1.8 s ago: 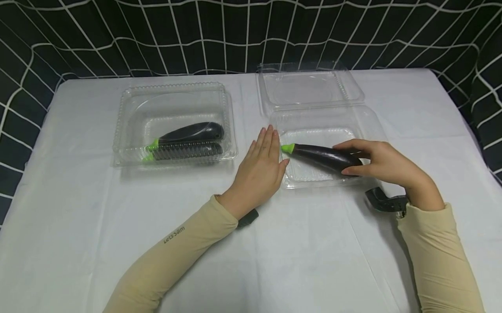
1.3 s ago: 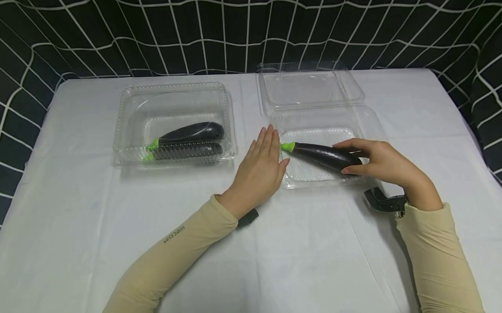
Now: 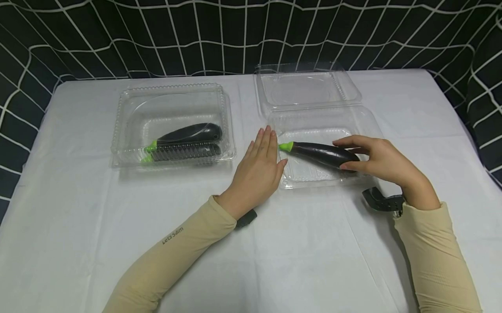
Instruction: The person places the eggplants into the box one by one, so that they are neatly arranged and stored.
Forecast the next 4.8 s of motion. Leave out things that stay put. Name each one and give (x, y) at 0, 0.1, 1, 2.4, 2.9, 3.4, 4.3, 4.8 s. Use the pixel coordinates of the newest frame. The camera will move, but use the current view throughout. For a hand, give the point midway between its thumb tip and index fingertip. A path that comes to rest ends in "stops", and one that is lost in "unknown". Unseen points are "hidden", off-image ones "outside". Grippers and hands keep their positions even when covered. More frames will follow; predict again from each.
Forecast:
clear plastic box with hinged lid: (318, 126) (318, 126) (318, 126) (318, 128) (318, 125) (322, 113) (326, 111) (327, 111)
right hand: (340, 156) (340, 155) (373, 120) (359, 101) (361, 98) (367, 92) (375, 94) (376, 95)

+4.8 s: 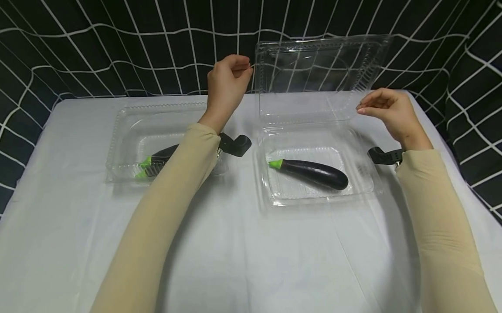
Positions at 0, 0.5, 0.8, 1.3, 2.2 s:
clear plastic box with hinged lid: (315, 127) (311, 132) (308, 131) (304, 122) (302, 125)
left hand: (263, 74) (265, 84) (264, 83) (260, 79) (259, 93)
right hand: (360, 112) (358, 110) (363, 97) (370, 78) (379, 88)

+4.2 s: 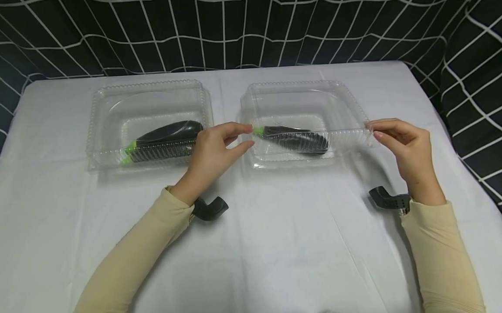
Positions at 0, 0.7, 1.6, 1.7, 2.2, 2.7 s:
left hand: (263, 139) (258, 166) (269, 165) stops
right hand: (371, 132) (365, 138) (362, 141) (362, 142) (358, 142) (358, 140)

